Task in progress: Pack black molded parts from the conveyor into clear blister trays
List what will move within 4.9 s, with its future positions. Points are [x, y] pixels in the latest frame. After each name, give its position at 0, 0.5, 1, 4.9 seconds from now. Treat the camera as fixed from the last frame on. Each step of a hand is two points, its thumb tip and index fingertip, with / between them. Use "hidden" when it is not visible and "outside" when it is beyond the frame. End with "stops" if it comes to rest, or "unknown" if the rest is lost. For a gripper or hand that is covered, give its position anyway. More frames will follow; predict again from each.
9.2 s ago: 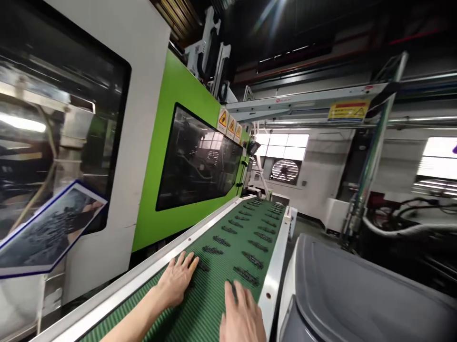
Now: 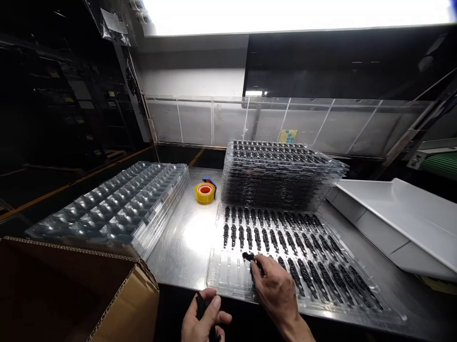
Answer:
clear blister tray: [289, 255] [289, 255] [289, 255] [291, 246]
bunch of black molded parts: [204, 312] [210, 312] [225, 315] hidden
black molded part: [252, 259] [242, 263] stops
left hand: [219, 293]/[213, 292] [223, 303]/[213, 293] [232, 305]/[226, 303] [215, 259]/[209, 252]
right hand: [253, 262]/[252, 261] [246, 273]/[241, 274] [245, 307]/[242, 301] [375, 293]/[361, 280]

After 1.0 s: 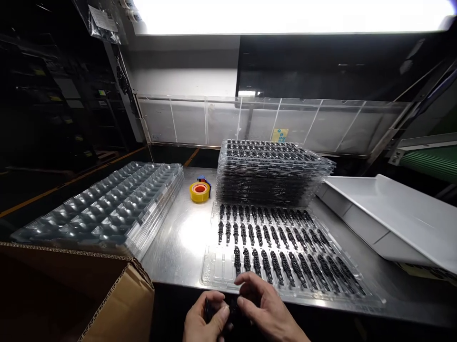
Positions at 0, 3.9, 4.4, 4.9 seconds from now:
left hand: [226, 300]/[221, 298] [210, 257]/[204, 251] [207, 262]/[214, 251] [208, 262]/[215, 250]
right hand: [239, 300]/[236, 295] [359, 281]/[346, 270] [351, 281]/[337, 267] [346, 282]/[336, 267]

